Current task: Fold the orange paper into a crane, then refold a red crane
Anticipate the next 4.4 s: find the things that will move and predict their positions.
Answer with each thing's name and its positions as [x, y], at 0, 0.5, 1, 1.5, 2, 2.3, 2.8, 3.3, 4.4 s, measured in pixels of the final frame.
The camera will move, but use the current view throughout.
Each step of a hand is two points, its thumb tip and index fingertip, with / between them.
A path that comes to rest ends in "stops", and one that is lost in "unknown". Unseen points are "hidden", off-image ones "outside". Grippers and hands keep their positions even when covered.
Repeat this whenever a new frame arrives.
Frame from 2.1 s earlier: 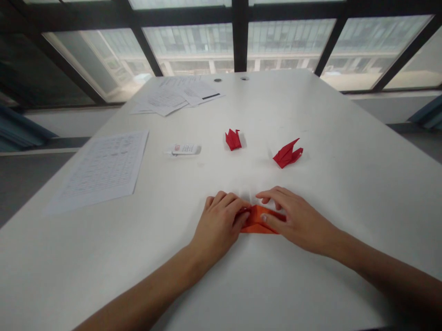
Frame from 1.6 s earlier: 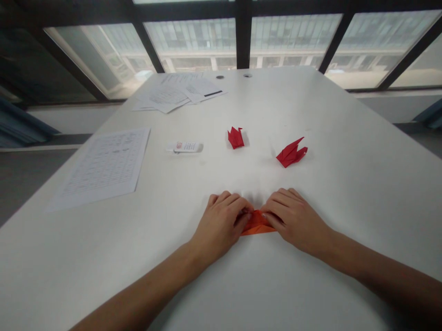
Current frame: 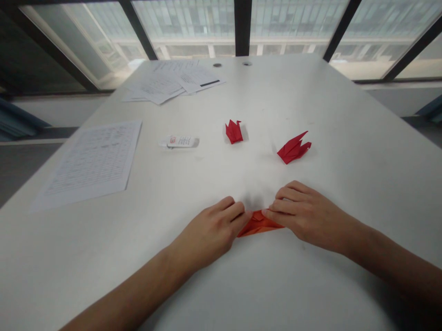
orange origami paper: [258, 222] [259, 221] [259, 219] [251, 219] [249, 217] [248, 207] [261, 218] [256, 204] [250, 197]
left hand: [242, 223]/[247, 223] [237, 224]/[248, 222] [247, 223]/[243, 223] [245, 224]/[251, 213] [237, 219]/[240, 204] [244, 217]/[250, 205] [241, 212]/[250, 204] [244, 209]/[242, 197] [264, 220]/[254, 198]
right hand: [274, 218]/[267, 219] [279, 212]/[266, 216] [261, 245]/[259, 213] [256, 272]/[252, 222] [254, 279]/[252, 220] [251, 263]/[250, 217] [267, 210]/[260, 208] [257, 217]/[263, 213] [266, 207]/[261, 207]

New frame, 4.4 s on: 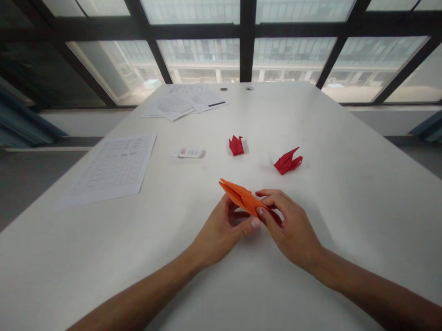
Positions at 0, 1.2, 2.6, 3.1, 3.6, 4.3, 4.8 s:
orange origami paper: [249, 200] [251, 209] [253, 215] [252, 213] [251, 217] [253, 217] [254, 221]
left hand: [259, 219]/[252, 201] [255, 222]/[251, 211] [253, 217]/[242, 188] [244, 218]/[255, 204] [244, 222]/[253, 205] [247, 224]/[253, 212] [251, 211]/[248, 206]
right hand: [262, 209]/[258, 209] [261, 225]/[266, 224] [255, 215]/[252, 201] [264, 218]/[252, 208] [262, 232]/[251, 210] [262, 227]/[253, 216] [261, 209]/[258, 212]

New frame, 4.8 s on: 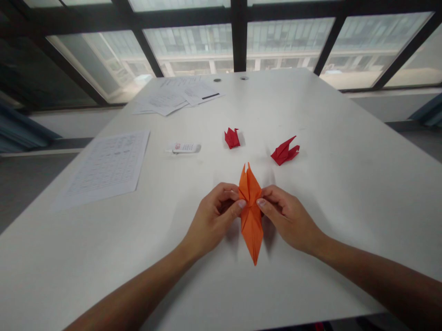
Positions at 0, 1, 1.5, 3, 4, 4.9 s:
orange origami paper: [251, 211] [249, 227] [248, 235] [241, 230] [251, 204] [253, 211]
left hand: [247, 202]/[244, 198] [250, 204]/[244, 214] [249, 201]/[246, 213] [245, 198]/[243, 200] [247, 210]/[246, 204] [244, 209]/[245, 194]
right hand: [257, 200]/[255, 203] [254, 206]/[257, 215] [251, 207]/[260, 222] [257, 221]/[245, 212] [255, 206]/[251, 202] [260, 207]/[263, 209]

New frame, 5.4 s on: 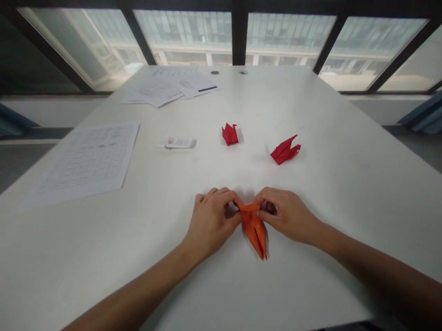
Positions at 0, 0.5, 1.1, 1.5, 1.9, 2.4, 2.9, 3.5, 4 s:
orange origami paper: [253, 226] [261, 237] [252, 225] [249, 207] [246, 204] [242, 201] [247, 198] [253, 196] [253, 192]
left hand: [240, 213]/[242, 212] [251, 231]/[257, 228] [252, 222]/[250, 217] [251, 214]/[242, 196] [255, 210]/[252, 211] [247, 205]/[243, 195] [249, 208]/[239, 201] [257, 223]/[249, 209] [253, 215]/[250, 209]
right hand: [260, 212]/[257, 211] [263, 217]/[259, 219] [260, 213]/[262, 213] [258, 209]/[259, 211] [253, 216]/[254, 214] [253, 217]/[251, 216] [253, 212]/[250, 212] [255, 203]/[257, 200] [254, 213]/[251, 206]

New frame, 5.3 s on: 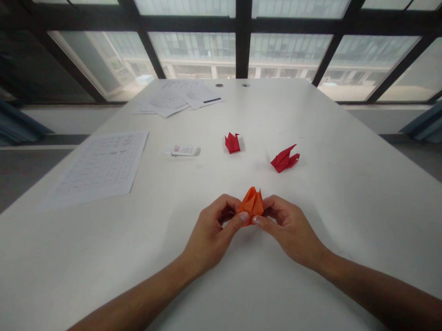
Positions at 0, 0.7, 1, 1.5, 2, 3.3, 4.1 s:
orange origami paper: [251, 205] [250, 208] [253, 214] [254, 218] [251, 217] [253, 222] [253, 212]
left hand: [249, 214]/[244, 215] [248, 213]/[247, 213] [251, 217]/[250, 218] [251, 222]/[247, 223] [247, 222]/[246, 221] [245, 226]/[246, 227] [245, 217]/[247, 209]
right hand: [254, 218]/[252, 213] [264, 209]/[257, 199] [266, 209]/[263, 202] [272, 211]/[273, 214] [269, 211]/[266, 210] [270, 219]/[268, 215] [262, 214]/[259, 210]

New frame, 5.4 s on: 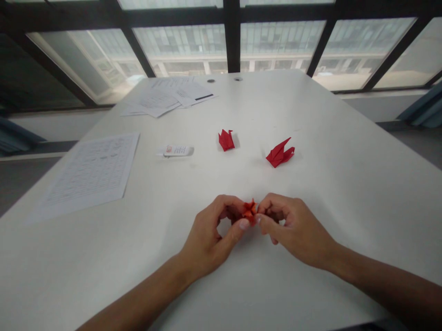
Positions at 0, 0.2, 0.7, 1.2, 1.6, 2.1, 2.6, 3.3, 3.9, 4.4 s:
orange origami paper: [250, 212] [253, 208] [251, 209] [247, 207] [249, 214] [244, 196] [241, 197] [242, 190] [241, 206] [242, 196]
left hand: [246, 220]/[246, 212] [250, 226]/[252, 215] [244, 217]/[253, 211] [238, 208]/[248, 202] [239, 216]/[238, 194] [215, 193]/[216, 190] [219, 192]/[214, 195] [212, 189]/[207, 186] [222, 193]/[216, 191] [205, 181]/[207, 179]
right hand: [256, 221]/[259, 225] [255, 220]/[261, 224] [255, 219]/[256, 210] [260, 212]/[255, 205] [253, 217]/[253, 215] [262, 195]/[261, 198] [261, 190]/[261, 197] [267, 181]/[266, 186] [256, 195]/[262, 204] [259, 189]/[264, 200]

